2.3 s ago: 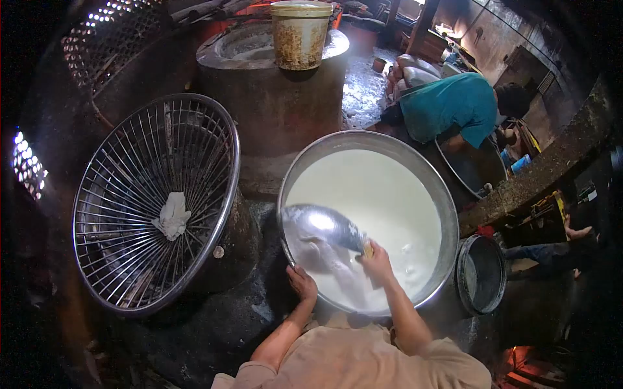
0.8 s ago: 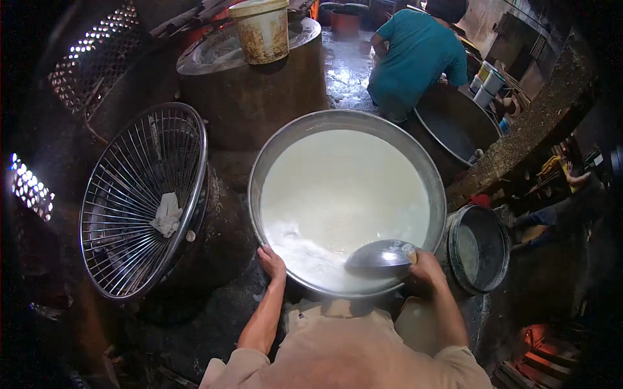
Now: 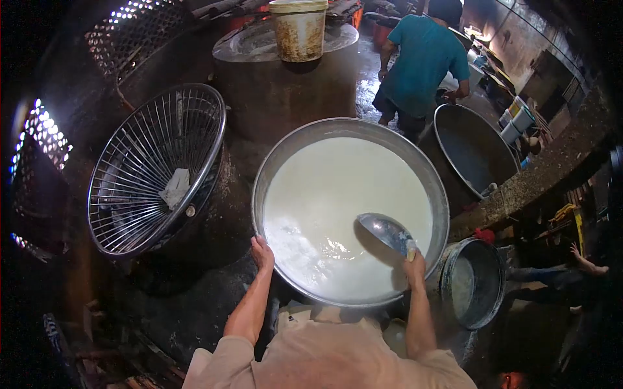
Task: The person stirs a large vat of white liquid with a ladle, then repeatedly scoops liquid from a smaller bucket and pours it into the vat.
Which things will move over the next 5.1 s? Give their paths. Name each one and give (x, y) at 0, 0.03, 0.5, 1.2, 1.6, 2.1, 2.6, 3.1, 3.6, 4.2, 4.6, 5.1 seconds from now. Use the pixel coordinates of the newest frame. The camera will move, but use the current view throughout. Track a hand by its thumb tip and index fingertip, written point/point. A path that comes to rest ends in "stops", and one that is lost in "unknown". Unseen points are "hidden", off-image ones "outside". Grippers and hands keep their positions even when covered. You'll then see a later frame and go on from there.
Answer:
metal scoop ladle with yellowish handle: (386, 233) (384, 234) (342, 242) (291, 232) (287, 183) (292, 213) (319, 246) (356, 269) (399, 258) (379, 240) (348, 242) (306, 238)
right hand: (409, 257)/(414, 247) (406, 258)/(410, 249) (370, 267)/(372, 260) (316, 263)/(321, 256) (306, 214)/(314, 207) (313, 235)/(324, 225) (342, 265)/(352, 251) (384, 287)/(391, 275) (433, 278)/(439, 258) (399, 265)/(409, 252) (368, 270)/(378, 256) (328, 266)/(338, 255)

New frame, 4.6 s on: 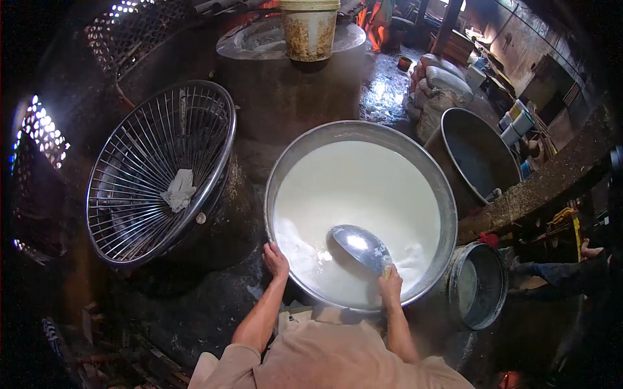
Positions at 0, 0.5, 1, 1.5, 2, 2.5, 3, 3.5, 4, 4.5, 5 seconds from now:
metal scoop ladle with yellowish handle: (362, 248) (320, 244) (305, 200) (304, 208) (331, 249) (374, 277) (418, 264) (406, 245) (375, 258) (339, 259) (308, 249)
right hand: (381, 275)/(391, 262) (343, 272)/(352, 260) (323, 236)/(329, 227) (327, 230)/(335, 224) (354, 268)/(363, 257) (399, 293)/(408, 282) (450, 281)/(454, 262) (426, 267)/(435, 254) (398, 279)/(405, 267) (361, 285)/(375, 271) (332, 280)/(344, 266)

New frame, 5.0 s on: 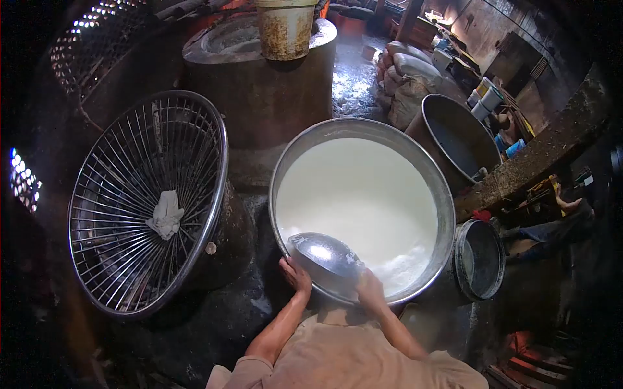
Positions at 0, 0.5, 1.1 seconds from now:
metal scoop ladle with yellowish handle: (326, 257) (315, 209) (331, 243)
right hand: (357, 283)/(364, 266) (344, 243)/(349, 228) (362, 260)/(368, 242)

